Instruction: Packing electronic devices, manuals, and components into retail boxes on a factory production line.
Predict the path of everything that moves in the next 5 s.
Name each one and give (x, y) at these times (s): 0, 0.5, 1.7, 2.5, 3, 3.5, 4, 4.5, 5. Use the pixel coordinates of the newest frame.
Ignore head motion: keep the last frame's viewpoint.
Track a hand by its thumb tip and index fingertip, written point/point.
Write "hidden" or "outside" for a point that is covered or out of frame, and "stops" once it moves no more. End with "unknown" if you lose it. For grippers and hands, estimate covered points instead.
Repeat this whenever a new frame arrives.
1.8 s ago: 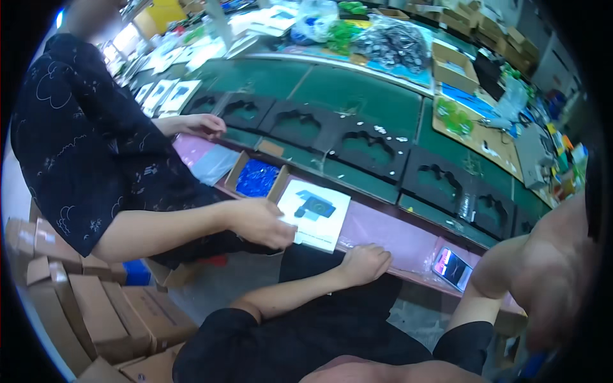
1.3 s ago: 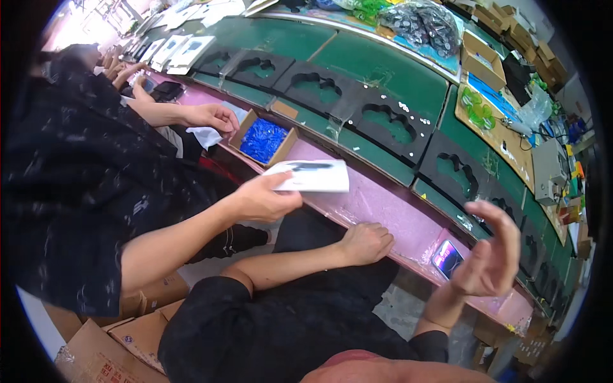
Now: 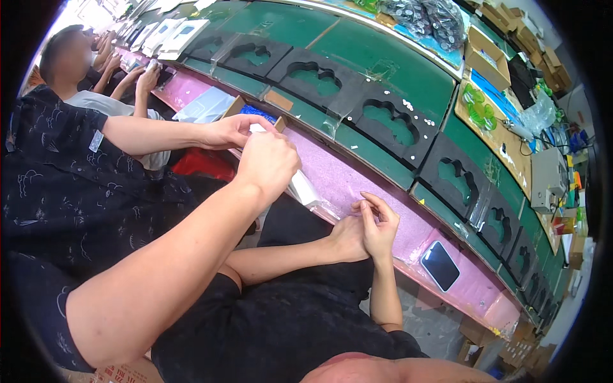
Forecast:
white retail box with charger picture: (292, 174) (292, 174) (281, 161) (260, 160) (260, 164) (265, 165) (264, 161) (259, 158) (258, 158)
left hand: (345, 230)/(347, 223) (250, 175)/(250, 170) (375, 241)/(372, 231) (369, 241)/(371, 235) (367, 239)/(369, 233) (365, 238)/(366, 233) (364, 239)/(364, 232) (361, 238)/(362, 232) (359, 236)/(360, 231)
right hand: (363, 203)/(362, 194) (360, 200)/(359, 190) (306, 212)/(314, 193) (313, 200)/(319, 185) (327, 189)/(332, 174) (326, 189)/(334, 168) (325, 188)/(333, 169) (322, 186)/(330, 169) unknown

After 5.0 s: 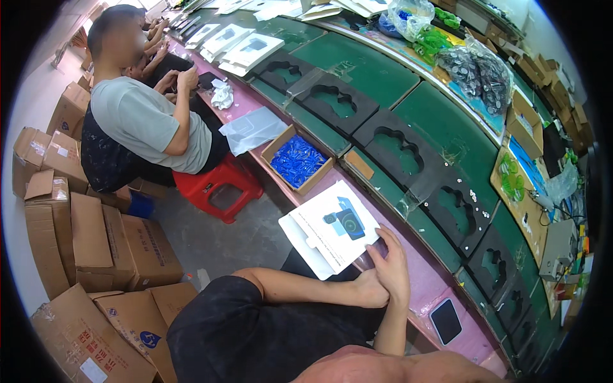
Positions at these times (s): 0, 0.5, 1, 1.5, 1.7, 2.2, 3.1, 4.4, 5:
white retail box with charger picture: (332, 230) (331, 228) (332, 226) (331, 226) (331, 225) (329, 226) (327, 225) (317, 224) (311, 223)
left hand: (390, 296)/(392, 291) (391, 295)/(393, 289) (391, 296)/(392, 291) (392, 295)/(394, 290) (391, 295)/(391, 291) (391, 296)/(393, 291) (390, 297)/(386, 295) (383, 304)/(378, 301) (380, 304)/(375, 302)

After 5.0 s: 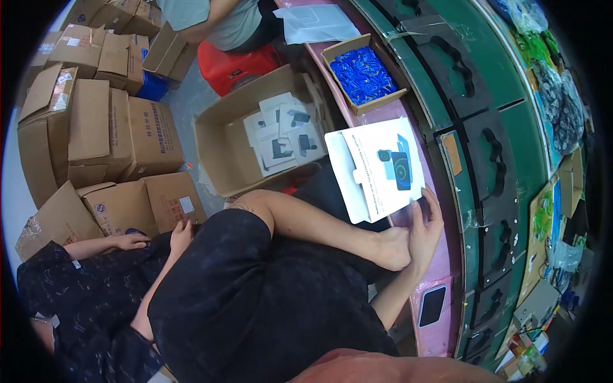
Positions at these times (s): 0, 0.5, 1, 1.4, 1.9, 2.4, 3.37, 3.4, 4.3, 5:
white retail box with charger picture: (376, 169) (380, 169) (378, 164) (381, 158) (380, 157) (389, 176) (391, 171) (391, 171) (395, 174) (396, 175)
left hand: (404, 262)/(400, 258) (405, 259)/(401, 255) (389, 261)/(402, 250) (407, 260)/(426, 247) (502, 182)/(536, 59) unknown

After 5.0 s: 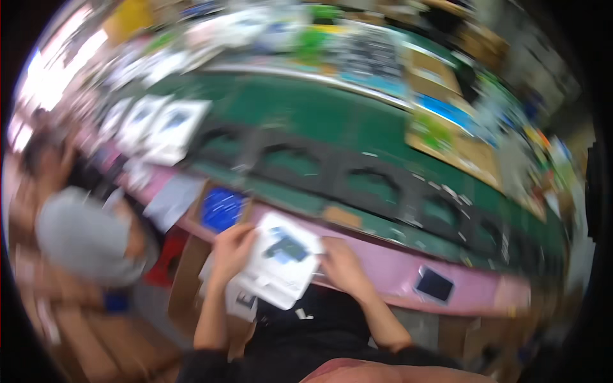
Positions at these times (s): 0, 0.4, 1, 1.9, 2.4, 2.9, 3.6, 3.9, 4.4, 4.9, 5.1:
white retail box with charger picture: (280, 259) (287, 257) (286, 284) (270, 290) (266, 274) (271, 287) (278, 295) (282, 298) (284, 298) (296, 299) (310, 302)
left hand: (253, 234)/(252, 229) (264, 231)/(259, 223) (282, 256)/(275, 246) (268, 254)/(261, 238) (264, 242)/(258, 225) (271, 257)/(264, 239) (279, 268)/(270, 249) (287, 275)/(277, 256) (294, 280)/(282, 261) (284, 288)/(277, 270) (268, 311)/(256, 324)
right hand: (320, 257)/(322, 242) (318, 254)/(325, 244) (314, 270)/(322, 261) (314, 279)/(319, 269) (311, 268)/(316, 260) (311, 275)/(316, 267) (313, 280)/(319, 271) (313, 280)/(318, 271) (310, 278)/(316, 271) (318, 283)/(321, 278) (339, 290)/(342, 279)

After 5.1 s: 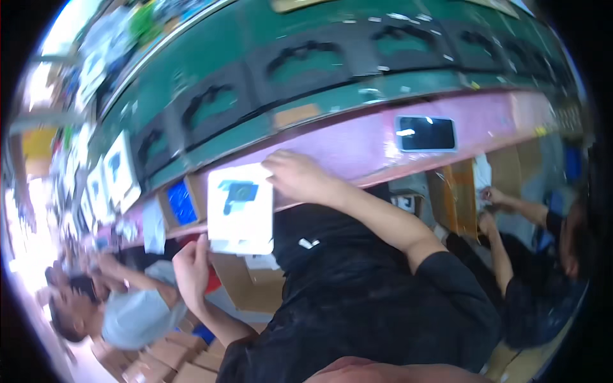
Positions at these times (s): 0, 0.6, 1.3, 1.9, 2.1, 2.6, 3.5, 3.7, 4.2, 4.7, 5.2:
white retail box with charger picture: (240, 209) (236, 209) (221, 220) (285, 172) (297, 163) (288, 161) (271, 161) (264, 165) (248, 163) (249, 162) (263, 149)
left hand: (202, 237)/(208, 254) (220, 242)/(223, 233) (184, 237)/(189, 229) (252, 171)/(261, 159) (269, 162)/(275, 147) (255, 166)/(256, 145) (233, 167)/(237, 154) (230, 174)/(230, 160) (224, 181)/(222, 161) (218, 173)/(220, 159) (231, 170)/(229, 149)
right hand: (270, 181)/(266, 168) (276, 182)/(270, 165) (283, 215)/(272, 182) (307, 168)/(308, 125) (311, 151)/(309, 131) (330, 141)/(322, 137) (310, 139)/(304, 133) (297, 140)/(290, 134) (274, 142)/(269, 139) (272, 147)/(268, 143) (301, 129)/(285, 122)

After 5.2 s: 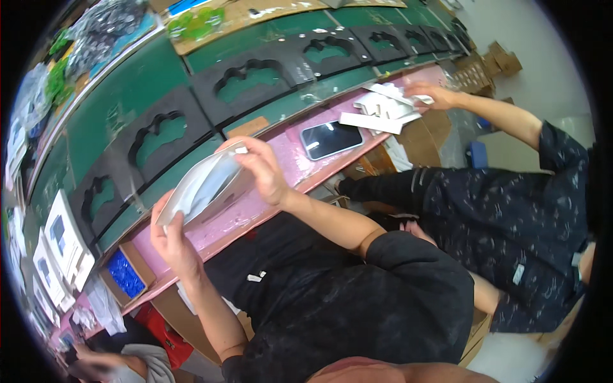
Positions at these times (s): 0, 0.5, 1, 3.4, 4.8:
white retail box with charger picture: (204, 187) (214, 193) (189, 213) (214, 194) (176, 247)
left hand: (177, 214)/(170, 193) (168, 245)/(183, 200) (170, 244)/(183, 208) (154, 231)/(182, 200) (160, 233)/(176, 213)
right hand: (237, 159)/(220, 155) (260, 158)/(235, 152) (239, 122)/(213, 112) (270, 140)/(257, 126) (134, 276)/(104, 272)

